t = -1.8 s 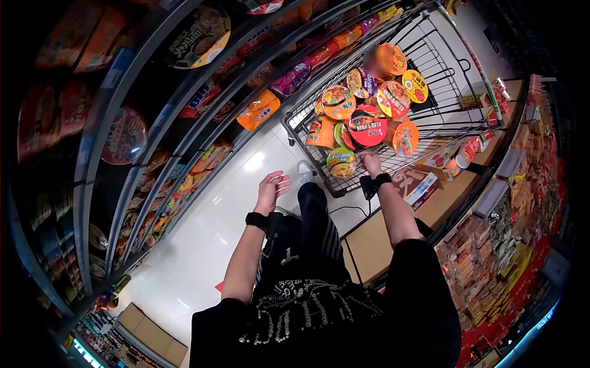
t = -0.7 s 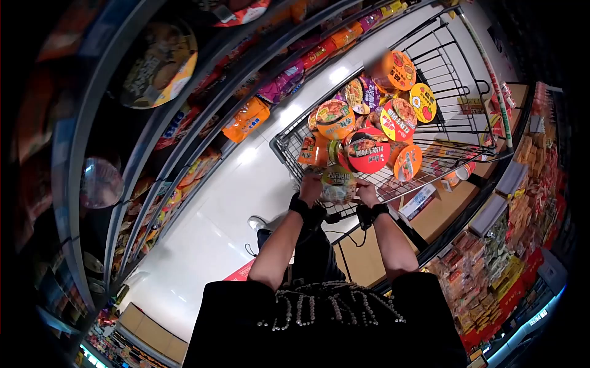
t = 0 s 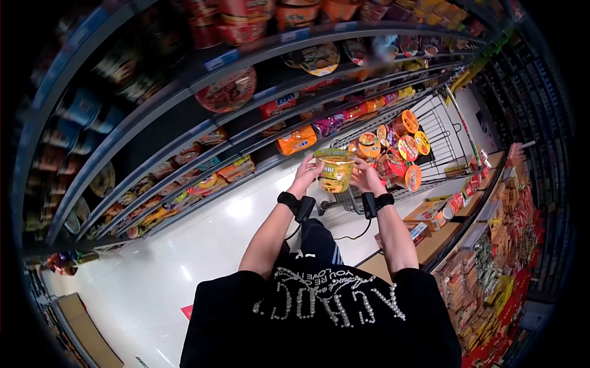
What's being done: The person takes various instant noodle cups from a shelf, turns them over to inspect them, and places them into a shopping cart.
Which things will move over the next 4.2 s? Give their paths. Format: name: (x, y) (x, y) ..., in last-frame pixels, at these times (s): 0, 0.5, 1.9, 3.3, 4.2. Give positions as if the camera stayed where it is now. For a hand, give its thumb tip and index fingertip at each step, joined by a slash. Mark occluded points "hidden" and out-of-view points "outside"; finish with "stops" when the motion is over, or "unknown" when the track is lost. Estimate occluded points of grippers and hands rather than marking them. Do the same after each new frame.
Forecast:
green instant noodle cup: (334, 169) (265, 203) (269, 216) (267, 216) (246, 93)
left hand: (323, 161)/(315, 154) (241, 199)/(250, 191) (243, 209)/(261, 200) (241, 211)/(259, 202) (234, 83)/(243, 65)
right hand: (356, 164)/(351, 155) (288, 177)/(271, 176) (295, 202)/(287, 190) (291, 203)/(284, 192) (279, 70)/(281, 52)

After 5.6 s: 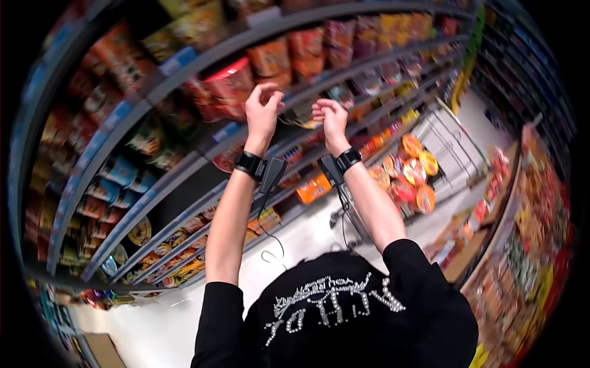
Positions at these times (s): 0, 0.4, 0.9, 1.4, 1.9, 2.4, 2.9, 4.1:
orange noodle cup with pale label: (423, 199) (423, 199) (423, 199) (423, 199) (422, 201) (423, 194) (421, 199) (432, 186)
left hand: (280, 90)/(278, 83) (336, 206)/(337, 204) (348, 211)/(348, 210) (352, 210)/(353, 209) (336, 223)/(337, 222) (351, 216)/(352, 215) (335, 229)/(336, 228) (350, 221)/(351, 218)
right hand: (324, 104)/(318, 100) (381, 223)/(379, 218) (385, 228)/(382, 225) (397, 217)/(398, 216) (425, 203)/(417, 202) (431, 196)/(424, 199) (429, 201)/(419, 197) (448, 180)/(440, 177)

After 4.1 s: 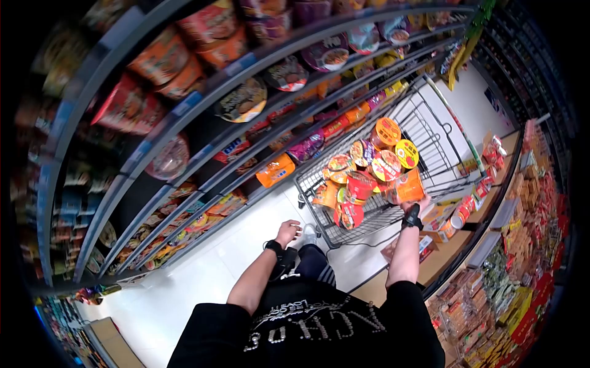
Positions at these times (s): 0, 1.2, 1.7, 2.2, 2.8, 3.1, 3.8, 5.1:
orange noodle cup with pale label: (406, 188) (253, 201) (241, 214) (224, 244) (217, 249) (212, 248) (202, 261) (25, 160)
left hand: (297, 227)/(300, 222) (226, 211)/(230, 202) (214, 220)/(225, 210) (194, 244)/(205, 236) (190, 251)/(200, 243) (186, 252)/(196, 245) (175, 269)/(185, 262) unknown
right hand: (426, 188)/(417, 180) (261, 187)/(249, 195) (254, 207)/(242, 212) (231, 250)/(221, 243) (220, 256)/(212, 252) (214, 255)/(205, 254) (201, 267)/(197, 265) unknown

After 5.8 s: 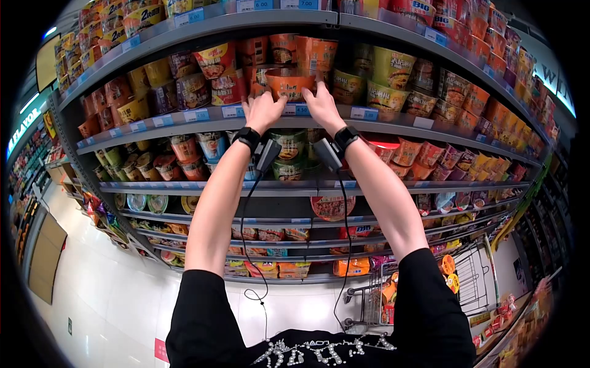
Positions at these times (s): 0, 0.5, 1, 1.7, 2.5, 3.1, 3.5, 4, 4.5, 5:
orange spicy beef noodle cup: (408, 276) (408, 276) (408, 276) (408, 276) (408, 276) (404, 275) (409, 268) (389, 276) (365, 298) (362, 297)
wire shopping cart: (438, 281) (438, 281) (438, 281) (438, 281) (437, 292) (428, 288) stops
left hand: (285, 97)/(269, 96) (313, 251)/(313, 240) (350, 307)/(352, 303) (383, 300)/(384, 299) (397, 286)/(395, 286) (397, 275)/(395, 272) (399, 278)/(399, 272) (379, 272)/(376, 269) (352, 291)/(353, 287) (349, 291)/(357, 292)
right hand: (307, 86)/(315, 75) (367, 283)/(367, 278) (384, 357)/(384, 353) (421, 306)/(420, 303) (411, 303)/(409, 303) (406, 282)/(411, 277) (415, 274)/(420, 265) (404, 271)/(406, 265) (384, 295)/(382, 290) (377, 294)/(380, 285)

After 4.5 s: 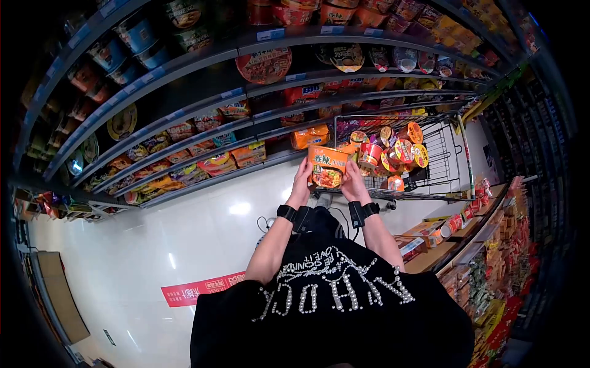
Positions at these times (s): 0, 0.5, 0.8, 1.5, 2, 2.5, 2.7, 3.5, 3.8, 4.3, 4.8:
orange spicy beef noodle cup: (327, 167) (323, 165) (320, 164) (317, 167) (311, 143) outside hidden hidden hidden hidden hidden
left hand: (308, 160)/(310, 155) (305, 160)/(317, 160) (300, 159)/(312, 157) (298, 161)/(309, 159) (293, 135)/(303, 132) outside unknown
right hand: (350, 161)/(347, 155) (340, 159)/(342, 148) (338, 158)/(340, 145) (340, 158)/(340, 147) (331, 128)/(331, 116) outside unknown

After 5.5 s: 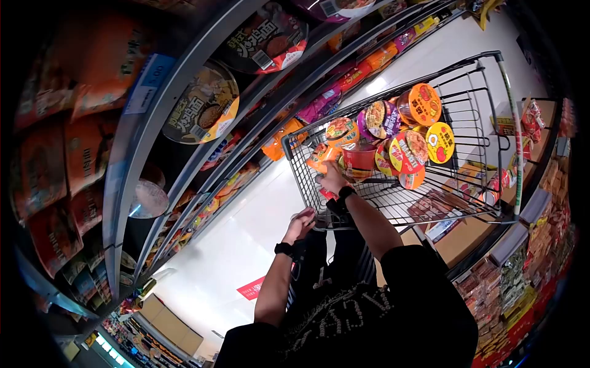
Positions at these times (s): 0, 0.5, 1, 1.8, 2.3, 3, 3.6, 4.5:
orange spicy beef noodle cup: (323, 158) (313, 160) (295, 199) (229, 288) (211, 300) (202, 299) (212, 304) (214, 304)
wire shopping cart: (406, 147) (391, 154) (376, 188) outside stops
left hand: (308, 216)/(310, 206) (308, 213)/(311, 206) (308, 231)/(313, 225) (237, 302)/(217, 282) (198, 325)/(197, 308) (193, 314)/(192, 305) (200, 324)/(200, 317) (202, 321)/(202, 313)
right hand: (321, 175)/(324, 160) (318, 171)/(315, 148) (303, 207)/(302, 180) (233, 296)/(238, 284) (199, 303)/(200, 298) (193, 320)/(187, 304) (206, 313)/(200, 300) (207, 316)/(201, 305)

